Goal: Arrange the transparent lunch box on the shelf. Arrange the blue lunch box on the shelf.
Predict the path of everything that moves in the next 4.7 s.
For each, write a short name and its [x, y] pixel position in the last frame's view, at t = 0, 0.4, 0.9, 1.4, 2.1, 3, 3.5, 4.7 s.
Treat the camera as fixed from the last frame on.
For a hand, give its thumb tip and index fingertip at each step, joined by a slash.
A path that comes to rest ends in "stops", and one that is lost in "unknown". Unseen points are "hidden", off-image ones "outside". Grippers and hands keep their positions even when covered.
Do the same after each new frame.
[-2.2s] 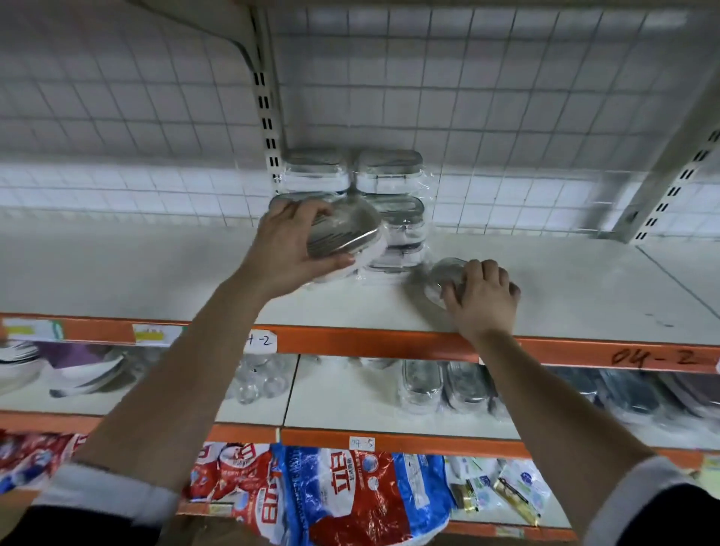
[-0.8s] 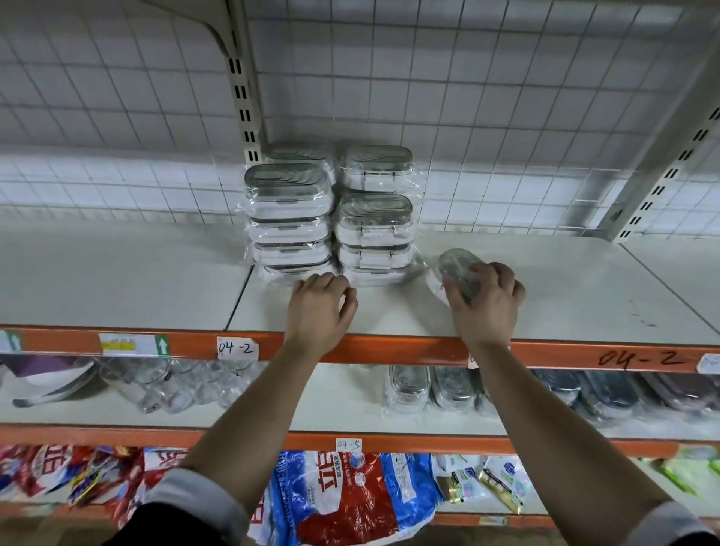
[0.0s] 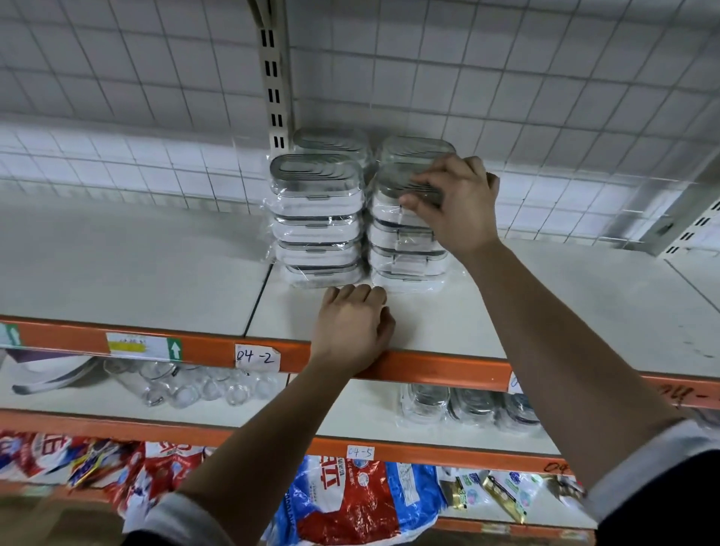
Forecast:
transparent lunch box with grey lid: [428, 396] [428, 396] [428, 396] [428, 396] [429, 377] [538, 464] [530, 351] [472, 234]
transparent lunch box with grey lid: [474, 402] [474, 402] [474, 402] [474, 402] [471, 387] [633, 499] [663, 377] [612, 295]
left hand: [379, 314]/[372, 311] [379, 310]/[373, 306] [487, 450]/[475, 429] [468, 464]/[456, 425] [446, 399]/[431, 392] [567, 521]/[531, 471] [549, 382]/[521, 327] [496, 251]/[485, 226]
right hand: [399, 195]/[411, 176] [431, 215]/[445, 175] [590, 414]/[584, 395] [515, 448]/[502, 426] [462, 410]/[478, 394] [632, 536]/[630, 493] [679, 398]/[656, 360] [584, 314]/[606, 290]

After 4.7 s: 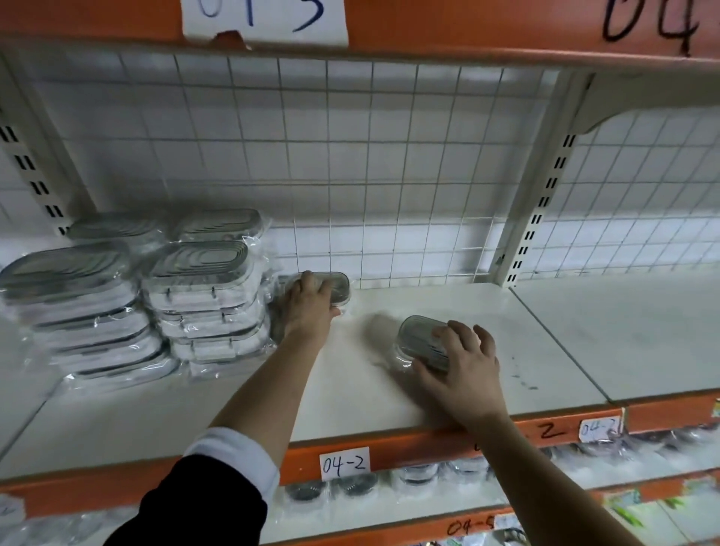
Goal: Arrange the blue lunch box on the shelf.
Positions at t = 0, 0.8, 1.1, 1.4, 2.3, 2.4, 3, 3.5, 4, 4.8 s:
transparent lunch box with grey lid: [428, 343] [402, 351] [357, 294] [315, 276] [313, 270] stops
transparent lunch box with grey lid: [305, 492] [305, 492] [305, 492] [305, 492] [305, 492] [305, 492] [305, 492] [305, 492] [294, 498] outside
transparent lunch box with grey lid: [357, 485] [357, 485] [357, 485] [357, 485] [357, 485] [357, 485] [357, 485] [357, 485] [348, 480] outside
left hand: [339, 307]/[327, 283] [307, 387]/[305, 379] [292, 388]/[285, 394] [292, 388]/[281, 393] [294, 425]/[287, 414] [304, 460]/[296, 445] outside [335, 491]/[317, 454] [309, 510]/[302, 480] outside
right hand: [414, 364]/[435, 334] [397, 377]/[411, 340] [349, 319]/[370, 290] [313, 303]/[321, 270] [362, 359]/[363, 335] [378, 394]/[377, 368] outside/[377, 522] [353, 503]/[354, 476] [343, 492]/[359, 465] outside

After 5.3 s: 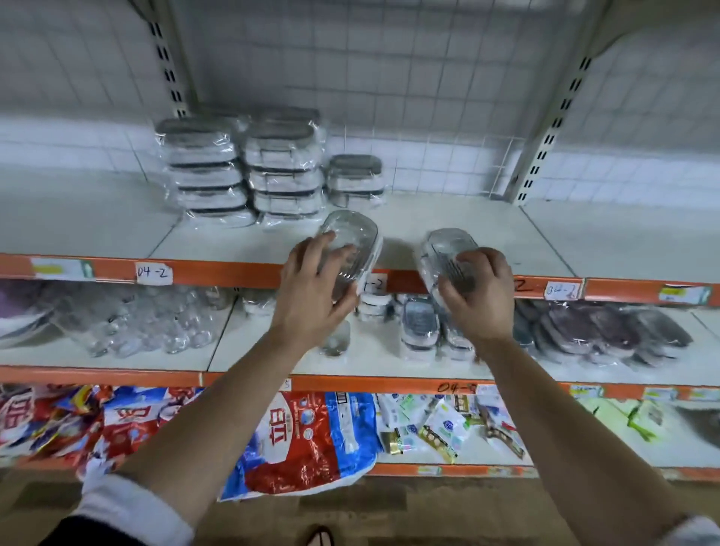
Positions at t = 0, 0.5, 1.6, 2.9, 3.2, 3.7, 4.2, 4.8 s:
transparent lunch box with grey lid: [348, 250] [350, 228] [360, 208] [355, 217] stops
transparent lunch box with grey lid: [450, 263] [432, 233] [430, 232] [352, 187] [357, 193] stops
left hand: [353, 283]/[347, 251] [349, 259]/[349, 221] [368, 222]/[360, 203] [337, 232]/[334, 234] [339, 231]/[335, 236] [328, 295]/[324, 275] [296, 352]/[293, 338] [269, 331]/[268, 311]
right hand: [444, 277]/[458, 264] [447, 246]/[435, 232] [413, 235]/[440, 224] [334, 192]/[352, 181] [353, 190]/[365, 174] [399, 271]/[401, 264] [351, 375]/[353, 361] [312, 353]/[326, 332]

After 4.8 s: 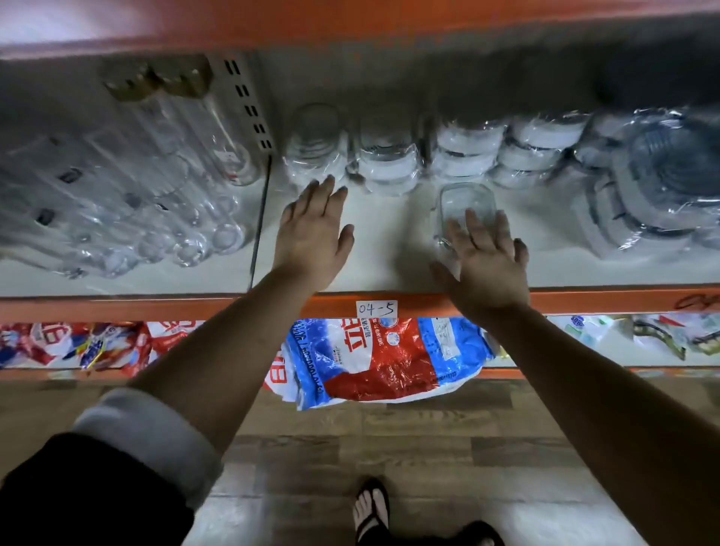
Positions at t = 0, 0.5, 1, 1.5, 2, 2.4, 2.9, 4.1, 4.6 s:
transparent lunch box with grey lid: [315, 141] [315, 134] [321, 167] [454, 288] hidden hidden hidden hidden hidden
transparent lunch box with grey lid: [466, 216] [465, 231] [483, 244] outside hidden hidden hidden hidden hidden
left hand: [347, 224]/[338, 185] [336, 160]/[304, 140] [331, 197]/[300, 182] [446, 338]/[382, 283] unknown
right hand: [433, 260]/[452, 219] [445, 256]/[459, 239] [464, 276]/[484, 250] [670, 391]/[705, 338] unknown

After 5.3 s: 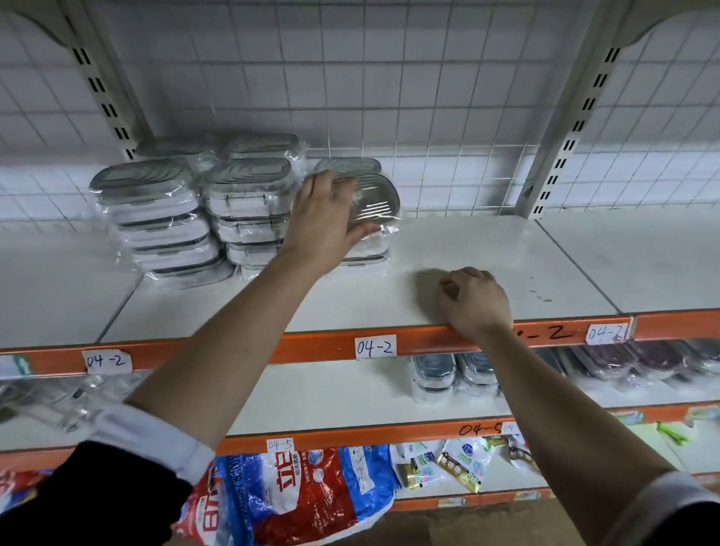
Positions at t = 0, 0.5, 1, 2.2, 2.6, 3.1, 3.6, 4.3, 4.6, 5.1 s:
transparent lunch box with grey lid: [254, 346] [254, 346] [254, 346] [254, 346] [254, 346] [249, 361] [238, 408] [303, 442] [322, 363] [340, 314]
transparent lunch box with grey lid: [295, 336] [295, 336] [295, 336] [295, 336] [295, 336] [289, 335] [296, 385] [410, 428] [440, 337] [437, 294]
left hand: [378, 221]/[350, 176] [362, 211]/[354, 192] [359, 290]/[359, 266] [266, 411]/[261, 382] [263, 368]/[262, 344] [262, 373]/[253, 363] [253, 423]/[241, 411] [313, 471]/[300, 430] [321, 385]/[314, 339] [341, 330]/[339, 287]
right hand: [443, 291]/[443, 284] [445, 291]/[443, 285] [452, 300]/[450, 295] [331, 412]/[330, 391] [294, 369]/[297, 344] [279, 354]/[293, 336] [287, 411]/[301, 387] [421, 475]/[432, 430] [449, 371]/[458, 334] [430, 299]/[444, 279]

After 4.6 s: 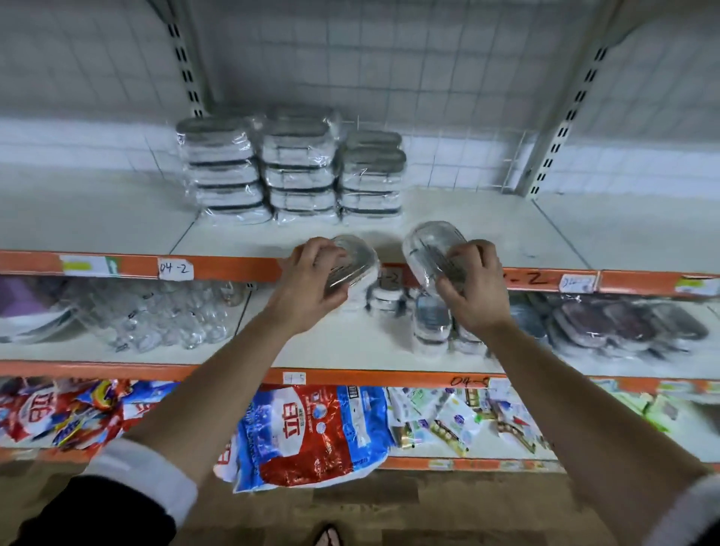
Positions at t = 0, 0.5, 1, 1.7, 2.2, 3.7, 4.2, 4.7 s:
transparent lunch box with grey lid: [347, 266] [362, 235] [363, 230] [364, 229] [365, 227] [383, 137] [384, 141] hidden
transparent lunch box with grey lid: [438, 257] [439, 236] [402, 120] [367, 123] [376, 115] [376, 115] [376, 115] hidden
left hand: [343, 289]/[340, 255] [361, 250]/[361, 223] [371, 245]/[364, 224] [369, 248]/[364, 224] [372, 240]/[366, 221] [384, 144]/[383, 122] [366, 261]/[366, 247] [351, 372]/[350, 361]
right hand: [442, 280]/[452, 260] [433, 241]/[446, 227] [404, 131]/[414, 118] [386, 120]/[375, 117] [418, 158]/[415, 147] [430, 237]/[430, 237] [443, 266]/[439, 260] [417, 358]/[416, 345]

